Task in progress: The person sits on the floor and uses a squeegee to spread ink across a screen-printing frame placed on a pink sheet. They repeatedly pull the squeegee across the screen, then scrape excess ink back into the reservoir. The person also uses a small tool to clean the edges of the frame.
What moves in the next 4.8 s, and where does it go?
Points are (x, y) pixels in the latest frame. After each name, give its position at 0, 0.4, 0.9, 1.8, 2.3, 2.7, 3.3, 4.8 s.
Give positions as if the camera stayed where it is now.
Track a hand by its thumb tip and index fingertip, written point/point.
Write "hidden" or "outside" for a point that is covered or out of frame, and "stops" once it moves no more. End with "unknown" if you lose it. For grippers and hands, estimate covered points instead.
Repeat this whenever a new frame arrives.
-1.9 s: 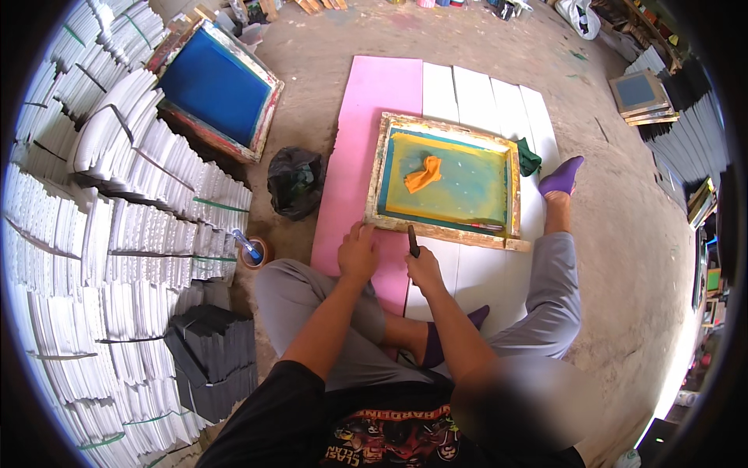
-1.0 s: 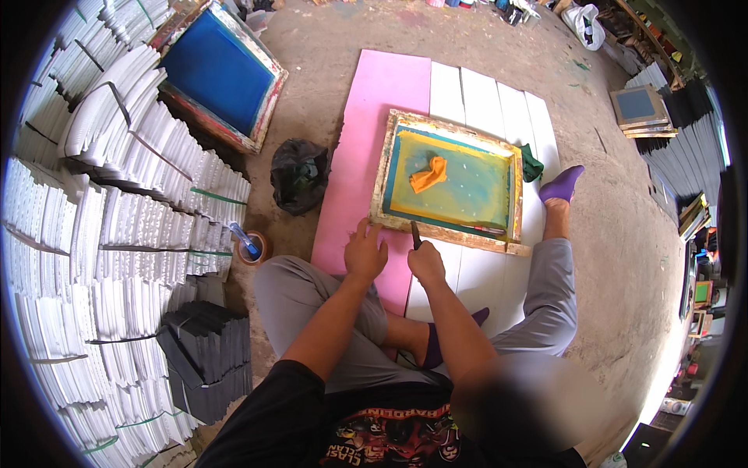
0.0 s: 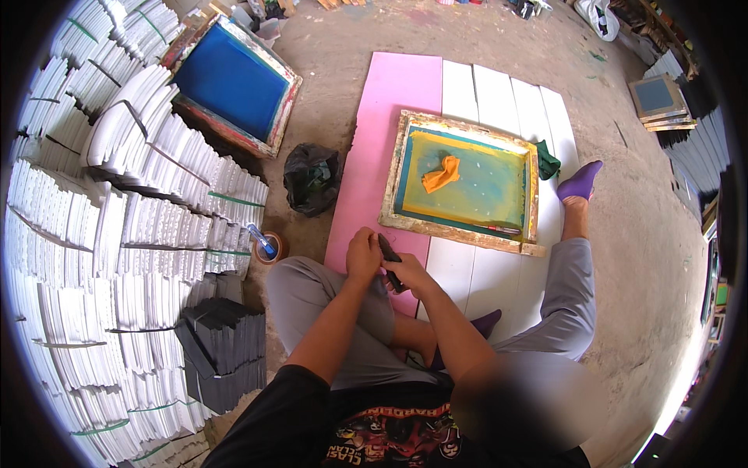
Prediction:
black pliers: (390, 260) (416, 250) (423, 239) (416, 252) (391, 257) (416, 242) (415, 237) (410, 243)
left hand: (376, 235)/(374, 235) (373, 242)/(366, 241) (393, 243)/(385, 225) (392, 240)/(388, 226) (370, 234)/(367, 236) (384, 240)/(376, 222) (394, 240)/(383, 219) (372, 235)/(365, 228)
right hand: (384, 263)/(385, 268) (406, 255)/(411, 260) (416, 248)/(422, 251) (406, 265)/(408, 261) (386, 259)/(387, 265) (407, 249)/(411, 254) (409, 249)/(414, 252) (402, 247)/(404, 253)

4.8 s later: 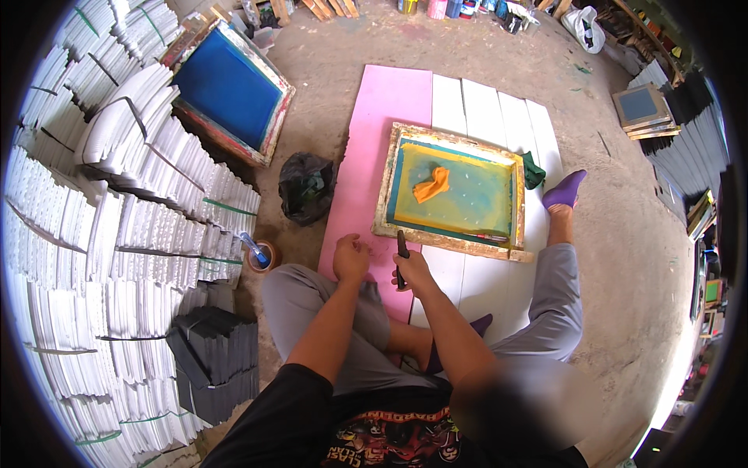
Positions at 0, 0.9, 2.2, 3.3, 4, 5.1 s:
left hand: (364, 243)/(357, 237) (378, 246)/(372, 232) stops

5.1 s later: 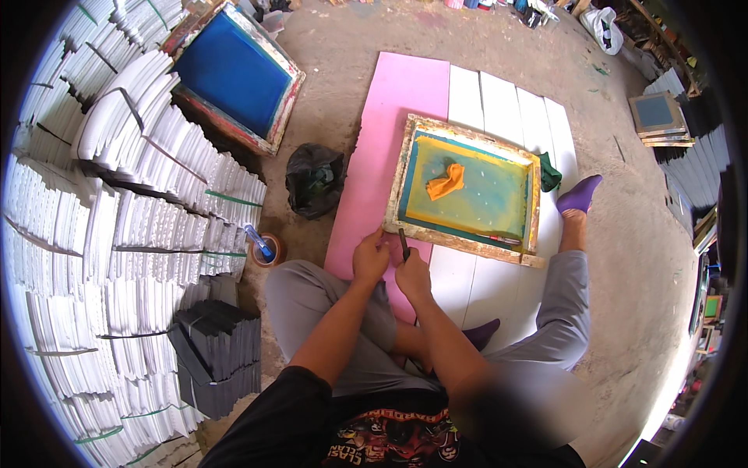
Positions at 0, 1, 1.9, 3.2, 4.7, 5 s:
black pliers: (404, 247) (406, 238) (395, 253) (397, 244) (392, 258) (420, 242)
left hand: (386, 243)/(379, 227) (392, 243)/(384, 226) (380, 235)/(378, 231) (377, 245)/(384, 224) (379, 231)/(379, 239) (370, 236)/(366, 242)
right hand: (403, 260)/(406, 255) (407, 253)/(416, 248) (392, 267)/(393, 263) (390, 248)/(394, 257) (387, 267)/(390, 270) (413, 246)/(417, 244)

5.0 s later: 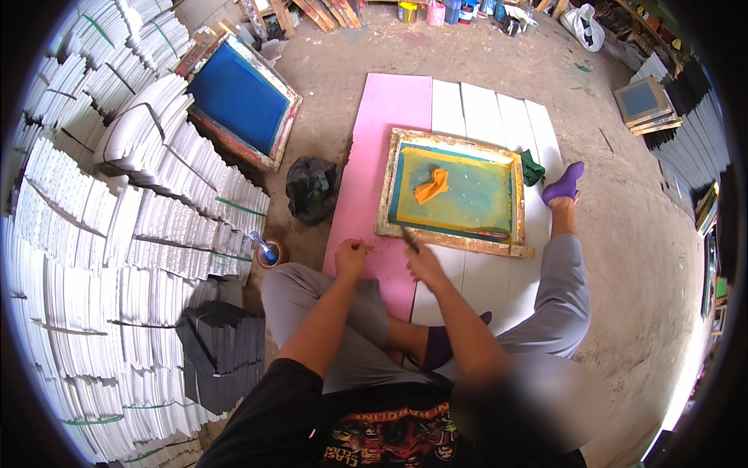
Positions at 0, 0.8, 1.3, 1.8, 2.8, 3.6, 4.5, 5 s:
black pliers: (411, 242) (462, 219) stops
small pile of metal staples: (368, 247) (368, 247) (368, 247) (368, 247) (365, 248) (359, 249) (332, 198) (316, 196)
left hand: (366, 241)/(363, 248) (365, 272)/(355, 241) (371, 279)/(359, 243) (364, 285)/(355, 250) (359, 271)/(353, 251) (358, 264)/(357, 248) (342, 230)/(318, 213) (347, 230)/(322, 215)
right hand: (405, 247)/(410, 246) (414, 261)/(420, 241) (374, 271)/(388, 246) (376, 275)/(393, 250) (370, 287)/(370, 259) (368, 258)/(364, 248) (334, 199)/(336, 204) (320, 196)/(321, 193)

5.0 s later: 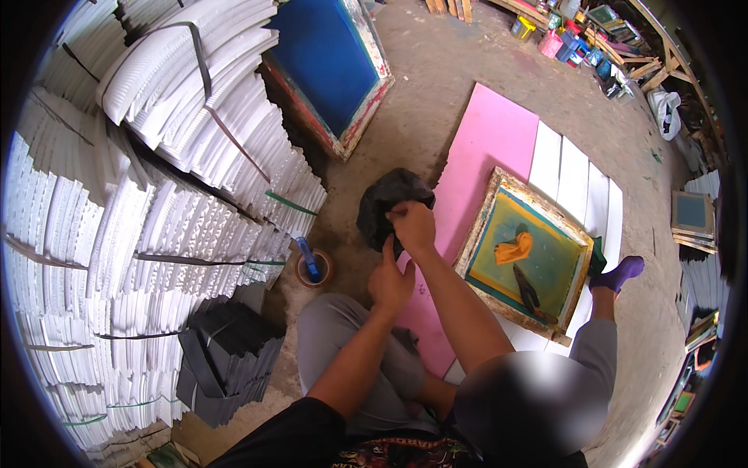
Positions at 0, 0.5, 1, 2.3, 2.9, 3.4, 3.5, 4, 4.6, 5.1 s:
left hand: (412, 263)/(388, 235) (404, 285)/(401, 256) (401, 320)/(406, 286) (408, 292)/(408, 271) (400, 257)/(394, 247) (402, 261)/(396, 247) (405, 262)/(399, 248) (407, 263)/(401, 250) (402, 255)/(398, 248) (443, 294)/(445, 274)
right hand: (395, 214)/(395, 209) (429, 268)/(431, 253) (410, 306)/(425, 286) (414, 288)/(420, 288) (396, 213)/(400, 216) (423, 257)/(427, 250) (426, 285)/(430, 278) (425, 293)/(426, 291) (398, 216)/(401, 211) (507, 289)/(522, 277)

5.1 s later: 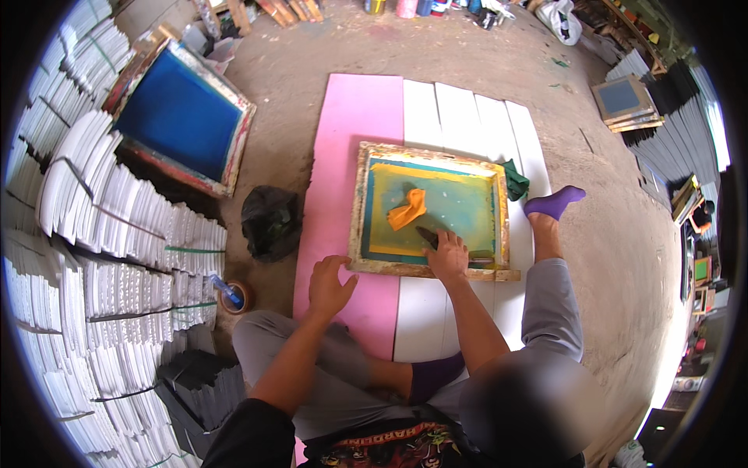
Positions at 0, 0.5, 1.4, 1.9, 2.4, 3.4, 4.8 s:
black pliers: (435, 240) (450, 214) (461, 258) stops
wooden screen-printing frame with yellow-green mesh: (430, 212) (434, 214) (434, 214) (428, 235) (435, 249) stops
red-handled screwdriver: (478, 260) (478, 260) (478, 260) (478, 260) (478, 260) (455, 302) (395, 304)
left hand: (355, 279)/(348, 260) (352, 283)/(375, 251) (341, 264)/(358, 234) (345, 261)/(330, 242) (344, 268)/(333, 257) (346, 273)/(337, 267) (354, 276)/(348, 271)
right hand: (427, 250)/(438, 233) (447, 222)/(447, 211) (459, 279)/(460, 265) (438, 308)/(444, 296) (465, 303)/(467, 293) (459, 305)/(460, 299) (394, 313)/(397, 298)

